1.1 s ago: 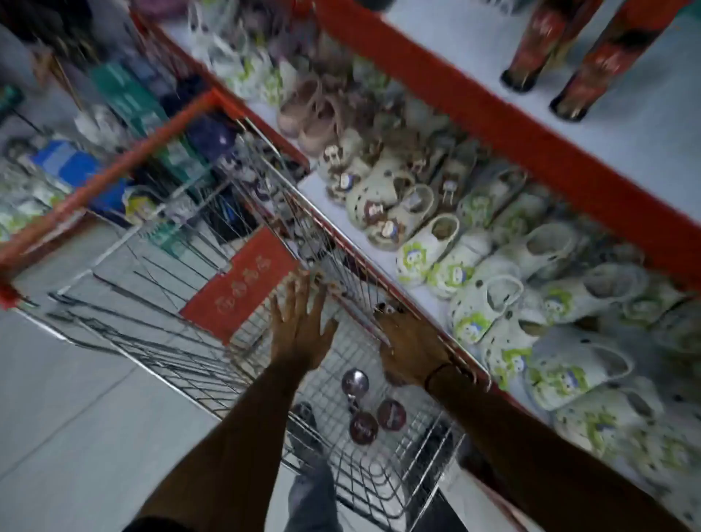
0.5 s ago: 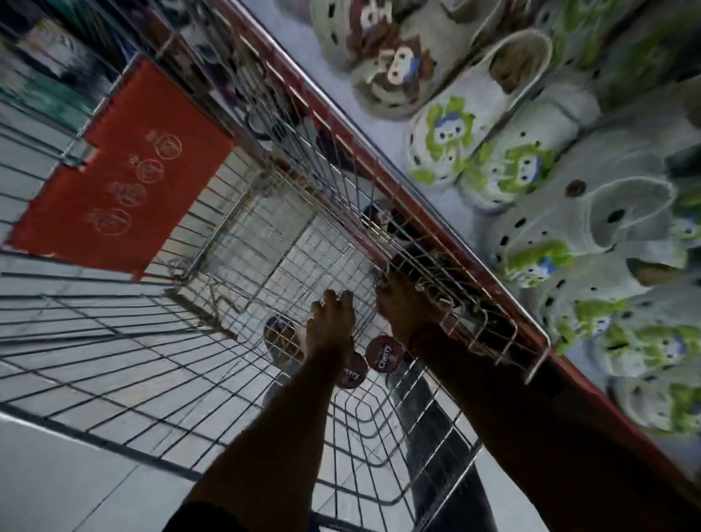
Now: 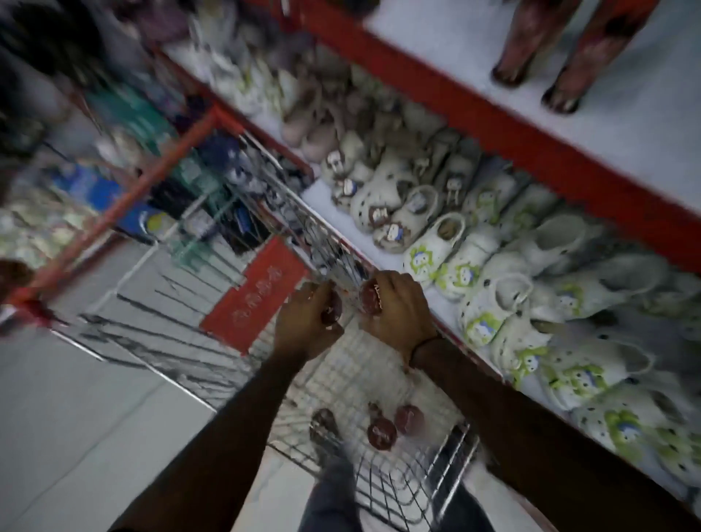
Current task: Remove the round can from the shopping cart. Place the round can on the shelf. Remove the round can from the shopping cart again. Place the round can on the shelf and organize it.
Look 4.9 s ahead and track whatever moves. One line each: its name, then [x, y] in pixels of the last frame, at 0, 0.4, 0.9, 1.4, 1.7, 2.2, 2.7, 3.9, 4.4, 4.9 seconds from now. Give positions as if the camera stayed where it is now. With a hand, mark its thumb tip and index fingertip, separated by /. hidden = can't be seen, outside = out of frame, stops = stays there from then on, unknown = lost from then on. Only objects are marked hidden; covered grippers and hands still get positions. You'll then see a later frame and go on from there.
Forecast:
round maroon shoe polish can: [330, 308] [389, 148] [685, 147] [689, 116] [689, 116] [674, 109] stops
round maroon shoe polish can: [371, 297] [508, 112] outside outside outside outside stops
round maroon shoe polish can: [381, 433] [381, 433] [381, 433] [381, 433] [381, 433] [381, 433] [382, 435] [499, 167] [680, 156] [690, 145]
round maroon shoe polish can: [410, 419] [410, 419] [410, 419] [410, 419] [410, 419] [410, 419] [406, 423] [647, 160] outside outside
left hand: [337, 329]/[330, 290] [413, 187]/[411, 103] [684, 173]/[693, 131] outside outside [450, 255]/[451, 242] [386, 454]/[377, 417] [519, 209]/[502, 125] [677, 189]/[670, 150] outside
right hand: [367, 317]/[375, 283] [505, 146]/[545, 53] outside outside outside [496, 276]/[496, 276] [399, 417]/[397, 400] [583, 196]/[654, 122] outside outside

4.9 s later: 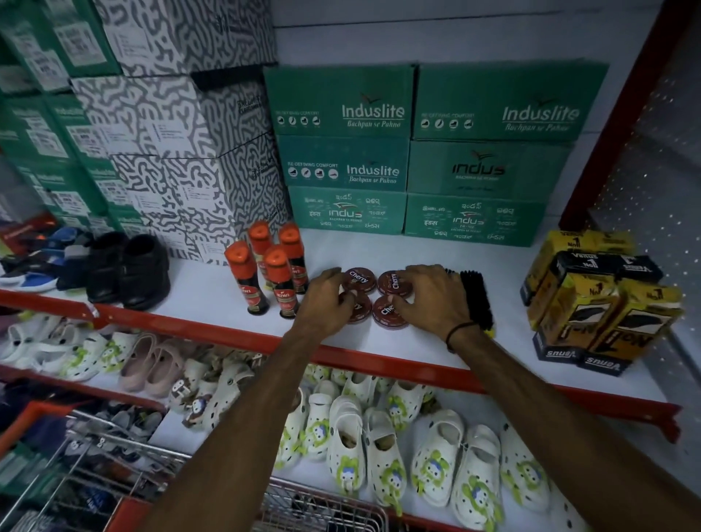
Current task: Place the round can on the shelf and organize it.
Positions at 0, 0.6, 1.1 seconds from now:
left hand: [353, 296]/[350, 278] [355, 299]/[362, 284] [401, 295]/[401, 276]
right hand: [392, 300]/[398, 279] [390, 304]/[392, 286] [427, 293]/[428, 258]

